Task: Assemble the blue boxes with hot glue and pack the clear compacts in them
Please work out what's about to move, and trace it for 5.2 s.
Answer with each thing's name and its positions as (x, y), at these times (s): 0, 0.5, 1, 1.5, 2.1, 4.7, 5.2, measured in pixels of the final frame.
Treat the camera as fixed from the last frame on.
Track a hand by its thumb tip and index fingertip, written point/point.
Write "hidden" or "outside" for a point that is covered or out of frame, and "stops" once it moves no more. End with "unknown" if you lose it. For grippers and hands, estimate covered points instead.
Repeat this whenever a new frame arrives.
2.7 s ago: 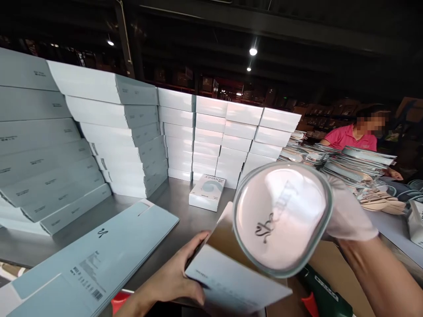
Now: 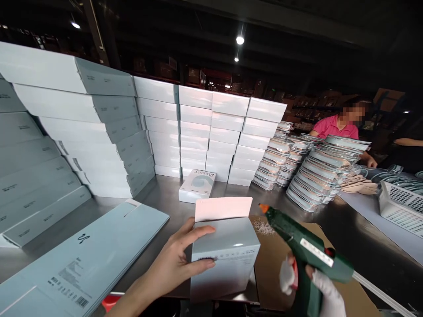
green hot glue gun: (307, 249) (294, 245) (297, 259) (297, 259) (297, 259) (321, 259) (240, 295)
light blue cardboard box: (223, 251) (224, 253) (223, 253) (235, 260) (197, 175) (198, 178) (198, 178)
light blue cardboard box: (83, 260) (83, 260) (83, 260) (83, 260) (87, 258) (210, 302) (206, 290)
left hand: (211, 261)/(215, 232) (208, 278)/(215, 247) (206, 270)/(216, 261) (188, 233)/(192, 221) (106, 226)/(95, 220) outside/(197, 281) outside/(207, 278)
right hand: (303, 256)/(289, 262) (283, 258)/(288, 230) (247, 281)/(239, 259) unknown

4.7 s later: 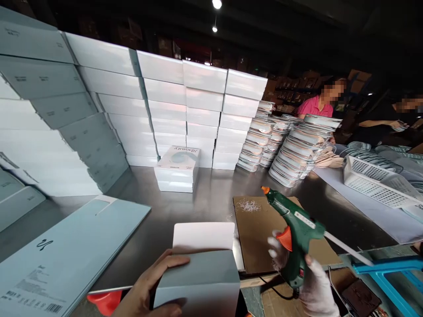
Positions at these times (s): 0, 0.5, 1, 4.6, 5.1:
green hot glue gun: (297, 225) (227, 265) (256, 263) (286, 228) (286, 228)
light blue cardboard box: (198, 277) (192, 268) (195, 267) (197, 228) (190, 231)
left hand: (178, 299)/(185, 261) (188, 296)/(193, 258) (177, 294)/(179, 257) (175, 253)/(179, 218) unknown
right hand: (307, 247)/(280, 236) (241, 268)/(234, 260) (255, 266)/(251, 268) unknown

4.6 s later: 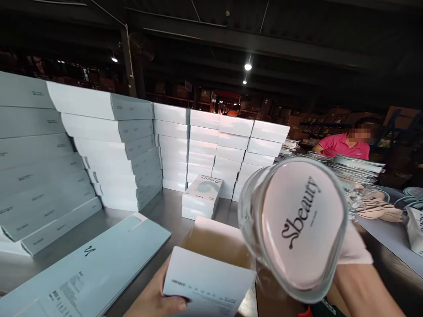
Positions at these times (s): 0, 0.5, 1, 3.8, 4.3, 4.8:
green hot glue gun: (325, 311) (325, 311) (325, 311) hidden (301, 301) (301, 301)
light blue cardboard box: (211, 273) (210, 277) (208, 282) (211, 267) (211, 269) (207, 264)

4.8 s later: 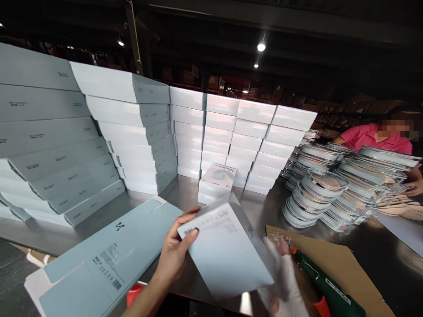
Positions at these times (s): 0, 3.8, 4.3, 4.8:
green hot glue gun: (327, 289) hidden hidden outside
light blue cardboard box: (228, 247) (221, 171) stops
light blue cardboard box: (109, 251) (229, 306) (231, 301) (226, 308)
left hand: (201, 231)/(204, 223) outside/(217, 288) outside/(227, 292) outside/(211, 289)

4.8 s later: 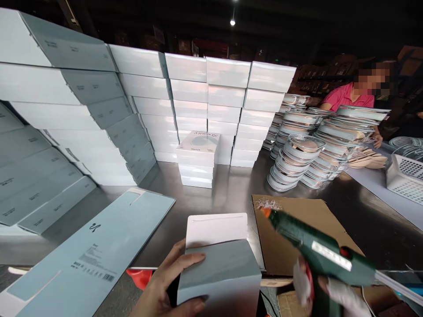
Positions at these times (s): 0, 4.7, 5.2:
light blue cardboard box: (218, 269) (220, 226) (223, 227)
left hand: (199, 298)/(201, 257) (217, 231)/(220, 209) (214, 232)/(214, 212)

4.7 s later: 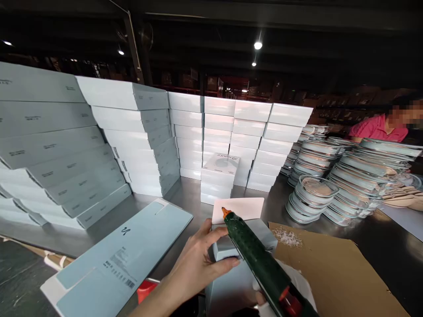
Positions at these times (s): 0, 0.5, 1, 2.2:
green hot glue gun: hidden hidden (336, 284) (322, 274)
light blue cardboard box: (238, 251) (240, 253) (241, 255) (247, 258)
left hand: (235, 256)/(238, 233) (232, 257)/(232, 236) (221, 277)/(231, 247) (199, 235)/(201, 220)

